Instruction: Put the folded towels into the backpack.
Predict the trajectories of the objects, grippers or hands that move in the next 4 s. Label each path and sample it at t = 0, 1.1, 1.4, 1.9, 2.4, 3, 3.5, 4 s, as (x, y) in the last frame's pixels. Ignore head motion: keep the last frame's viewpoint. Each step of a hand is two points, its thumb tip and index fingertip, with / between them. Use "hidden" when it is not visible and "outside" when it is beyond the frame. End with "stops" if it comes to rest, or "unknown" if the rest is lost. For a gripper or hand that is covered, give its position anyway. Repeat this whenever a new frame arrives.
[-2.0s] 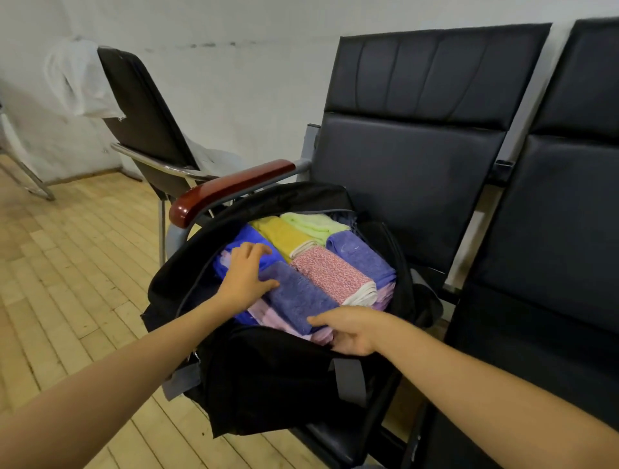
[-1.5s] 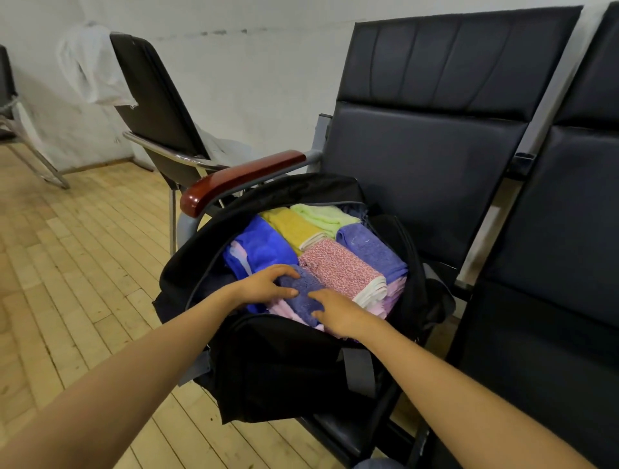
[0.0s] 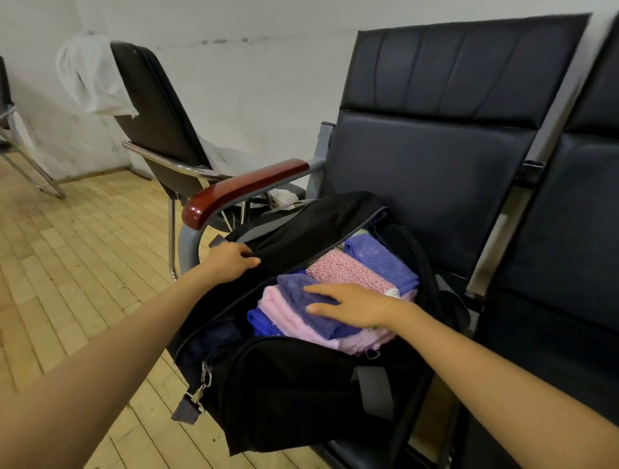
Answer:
black duffel bag: (305, 329) (315, 335) (320, 337) (314, 333) (315, 323) (303, 321) (300, 322) (307, 320)
left hand: (259, 258)/(249, 252) (429, 331)/(431, 319) (434, 303)/(443, 290) (430, 307)/(410, 308) (323, 250)/(311, 249) (322, 302)/(322, 297) (376, 245)/(370, 253) (364, 237)/(356, 236)
right hand: (306, 307)/(302, 286) (431, 303)/(420, 298) (444, 259)/(451, 278) (450, 268)/(448, 275) (397, 237)/(384, 236) (366, 300)/(359, 286) (398, 278)/(404, 254) (401, 268)/(409, 248)

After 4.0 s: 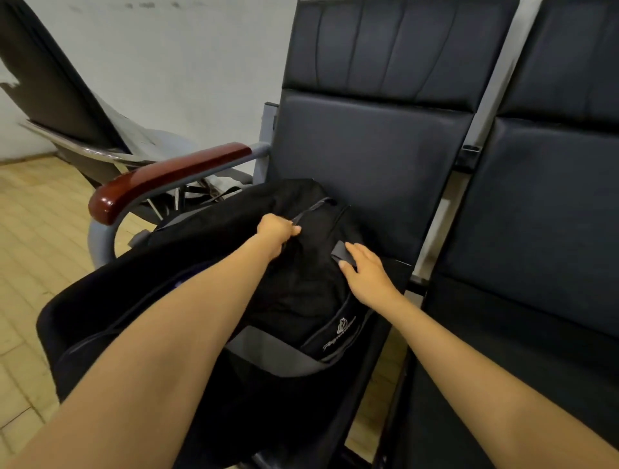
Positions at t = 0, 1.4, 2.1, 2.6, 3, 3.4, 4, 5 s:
black duffel bag: (232, 324) (228, 322) (225, 321) (218, 330) (219, 330) (219, 331) (209, 333) (222, 324)
left hand: (303, 227)/(296, 226) (108, 412)/(108, 384) (71, 395)/(85, 406) (1, 370)/(29, 398) (15, 357)/(68, 362) (110, 363)/(114, 349) (181, 297)/(160, 264) (255, 226)/(253, 226)
right hand: (340, 259)/(350, 237) (47, 405)/(70, 343) (82, 379)/(81, 359) (40, 398)/(50, 359) (52, 368)/(59, 355) (99, 329)/(103, 324) (184, 259)/(174, 264) (294, 200)/(290, 205)

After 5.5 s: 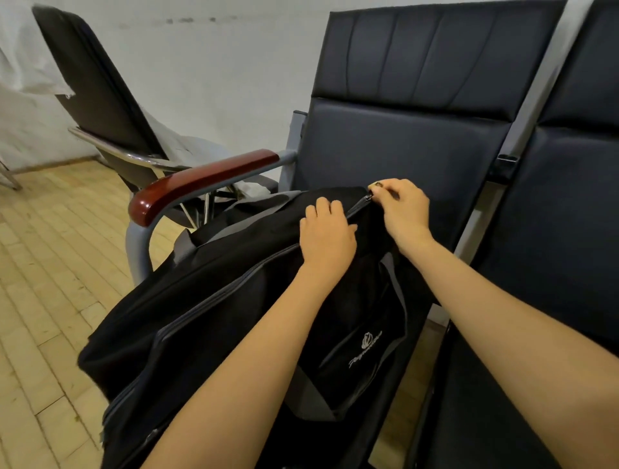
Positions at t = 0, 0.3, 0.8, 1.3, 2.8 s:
black duffel bag: (256, 324) (258, 314) (263, 297) (264, 296) (304, 380)
left hand: (353, 220)/(336, 205) (357, 199)/(350, 204) (352, 201)/(348, 208) (342, 202)/(340, 208) outside
right hand: (377, 185)/(371, 184) (384, 182)/(378, 181) (389, 204)/(388, 201) (395, 207)/(382, 223) outside

